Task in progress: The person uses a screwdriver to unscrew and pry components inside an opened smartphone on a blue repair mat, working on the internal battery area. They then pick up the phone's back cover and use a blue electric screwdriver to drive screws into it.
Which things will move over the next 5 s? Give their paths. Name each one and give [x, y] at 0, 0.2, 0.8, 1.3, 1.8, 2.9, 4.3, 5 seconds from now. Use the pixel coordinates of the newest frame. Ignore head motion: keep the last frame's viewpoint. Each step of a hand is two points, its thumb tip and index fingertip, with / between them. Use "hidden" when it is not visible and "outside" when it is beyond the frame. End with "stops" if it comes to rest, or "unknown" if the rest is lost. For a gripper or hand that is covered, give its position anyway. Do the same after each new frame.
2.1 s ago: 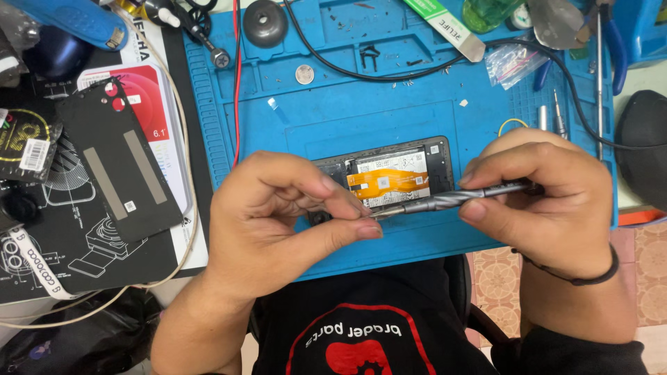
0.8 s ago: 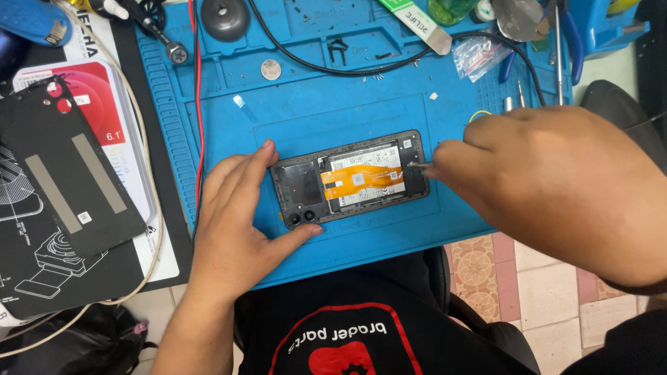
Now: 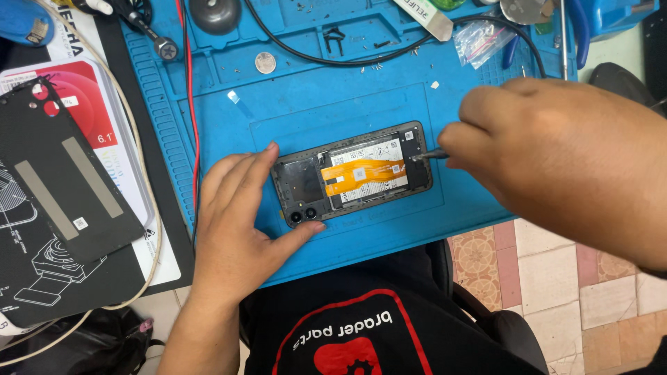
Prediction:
silver precision screwdriver with spiral grip: [439, 154] [440, 149] [437, 157] [442, 200] [427, 209] [432, 209] [450, 154] [451, 157]
left hand: [318, 229]/[272, 147] [318, 228]/[273, 146] [315, 233]/[269, 153] [353, 238]/[343, 204] [350, 231]/[343, 216] [341, 237]/[338, 216] [321, 225]/[256, 139] [318, 226]/[259, 147]
right hand: [459, 168]/[476, 150] [451, 167]/[473, 144] [456, 176]/[480, 155] [454, 219]/[461, 205] [438, 219]/[451, 207] [449, 215]/[458, 184] [460, 178]/[474, 147] [466, 177]/[490, 156]

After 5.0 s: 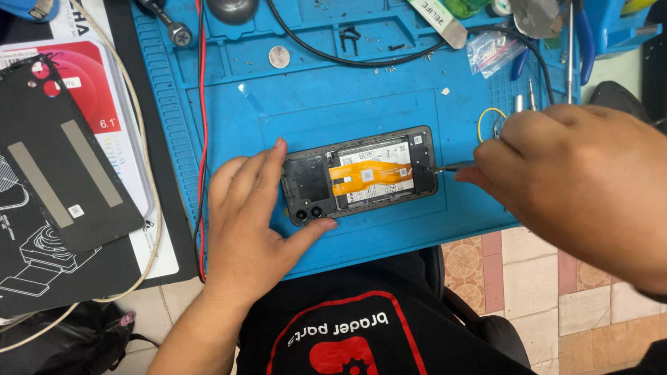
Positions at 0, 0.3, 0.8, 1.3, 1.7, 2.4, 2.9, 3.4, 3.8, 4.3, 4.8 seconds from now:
silver precision screwdriver with spiral grip: [463, 167] [460, 165] [454, 168] [477, 186] [449, 219] [429, 232] [424, 238] [442, 240] [472, 200] [442, 197] [445, 193]
left hand: [329, 226]/[278, 145] [332, 227]/[279, 145] [330, 227]/[279, 146] [343, 233]/[322, 182] [375, 238]/[368, 224] [352, 262]/[344, 249] [347, 274]/[342, 262] [360, 291]/[345, 225] [327, 229]/[253, 126] [327, 228]/[261, 128] [326, 227]/[266, 130]
right hand: [476, 187]/[500, 168] [474, 186]/[505, 163] [473, 190]/[496, 171] [482, 201]/[495, 179] [446, 229]/[473, 203] [429, 243]/[449, 215] [427, 245]/[435, 220] [451, 248]/[459, 217] [504, 225]/[494, 200] [474, 230]/[460, 198] [479, 220]/[473, 191]

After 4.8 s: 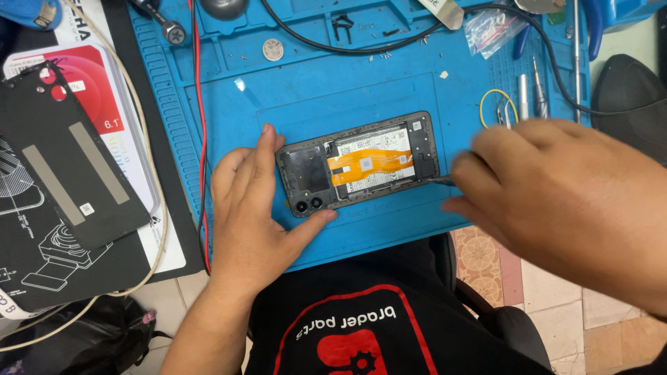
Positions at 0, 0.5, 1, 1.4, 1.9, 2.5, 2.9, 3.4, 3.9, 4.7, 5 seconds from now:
silver precision screwdriver with spiral grip: [447, 181] [437, 181] [474, 33] [467, 36] [459, 68] [438, 114] [433, 144] [426, 158] [436, 172] [483, 174] [465, 179]
left hand: [329, 219]/[265, 126] [328, 215]/[267, 127] [330, 217]/[272, 130] [330, 216]/[275, 132] [310, 179]/[293, 132] [351, 135]/[345, 121] [360, 177]/[353, 166] [347, 196]/[342, 182] [356, 210]/[348, 197] [330, 219]/[288, 128] [328, 216]/[290, 130]
right hand: [482, 207]/[475, 177] [464, 211]/[468, 188] [477, 50]/[501, 33] [468, 44]/[487, 27] [473, 66]/[478, 58] [460, 103]/[453, 109] [451, 134]/[447, 138] [442, 155]/[443, 141] [445, 167]/[451, 156] [499, 189]/[512, 174] [485, 210]/[493, 187]

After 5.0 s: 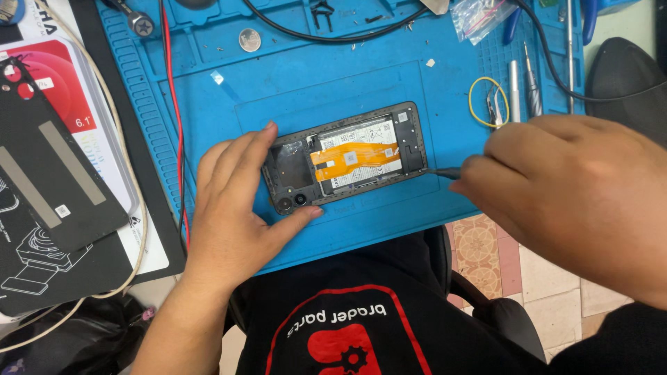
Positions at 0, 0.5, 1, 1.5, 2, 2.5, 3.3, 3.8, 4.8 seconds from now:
silver precision screwdriver with spiral grip: [452, 173] [450, 171] [447, 170] [441, 173] [475, 119] [403, 171] [394, 184] [399, 183] [346, 124]
left hand: [314, 214]/[270, 126] [316, 214]/[274, 131] [315, 214]/[273, 131] [315, 214]/[273, 133] [309, 201]/[277, 147] [318, 210]/[317, 192] [326, 219]/[320, 199] [321, 217]/[315, 201] [283, 156]/[251, 98]
right hand: [473, 205]/[481, 181] [465, 201]/[483, 172] [466, 199]/[485, 171] [465, 197]/[480, 176] [475, 142]/[483, 105] [414, 187]/[419, 157] [400, 198]/[405, 169] [412, 195]/[417, 167] [372, 127]/[362, 108]

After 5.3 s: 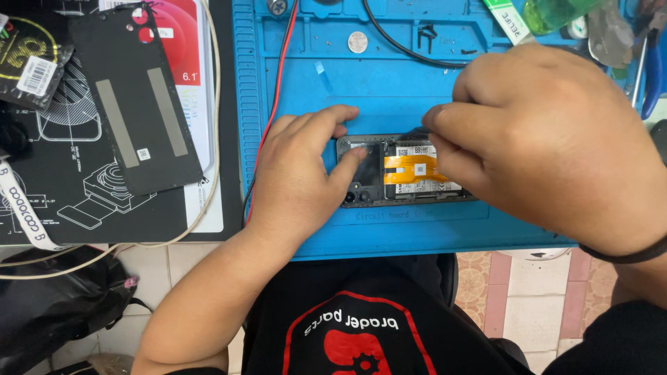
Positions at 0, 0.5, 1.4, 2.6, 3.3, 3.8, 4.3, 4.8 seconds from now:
silver precision screwdriver with spiral grip: [419, 133] [398, 136] hidden [453, 183] [444, 203] [430, 199] [427, 204] [421, 203]
left hand: [359, 153]/[353, 112] [369, 150]/[361, 129] [369, 153]/[360, 134] [366, 195]/[365, 177] [359, 208]/[359, 199] [343, 193]/[347, 184] [346, 198]/[345, 190] [348, 220]/[340, 184]
right hand: [444, 140]/[445, 127] [423, 145]/[439, 119] [427, 146]/[429, 121] [465, 201]/[495, 175] [443, 214]/[469, 192] [429, 209]/[453, 189] [431, 211]/[451, 194] [436, 204]/[451, 191]

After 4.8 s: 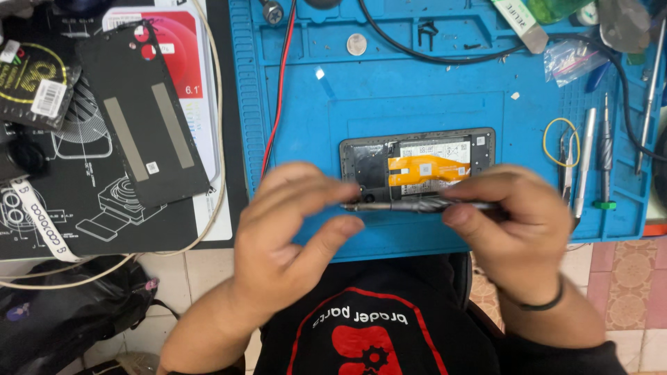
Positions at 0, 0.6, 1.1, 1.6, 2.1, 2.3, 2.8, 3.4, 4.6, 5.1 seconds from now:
silver precision screwdriver with spiral grip: [427, 205] [369, 140] hidden hidden hidden hidden [426, 92] [506, 74] [487, 182] [490, 186]
left hand: [353, 227]/[343, 192] [349, 175]/[314, 98] [351, 176]/[313, 100] [351, 173]/[308, 97] [352, 173]/[309, 97] [349, 174]/[310, 100] [348, 176]/[311, 101] [347, 177]/[326, 111] [405, 195]/[407, 176] [407, 201]/[407, 186]
right hand: [442, 206]/[458, 191] [394, 150]/[411, 138] [384, 144]/[381, 119] [381, 145]/[395, 121] [367, 134]/[386, 113] [367, 145]/[362, 124] [441, 116]/[464, 80] [507, 73]/[517, 65] [489, 196]/[506, 166] [488, 200]/[505, 171]

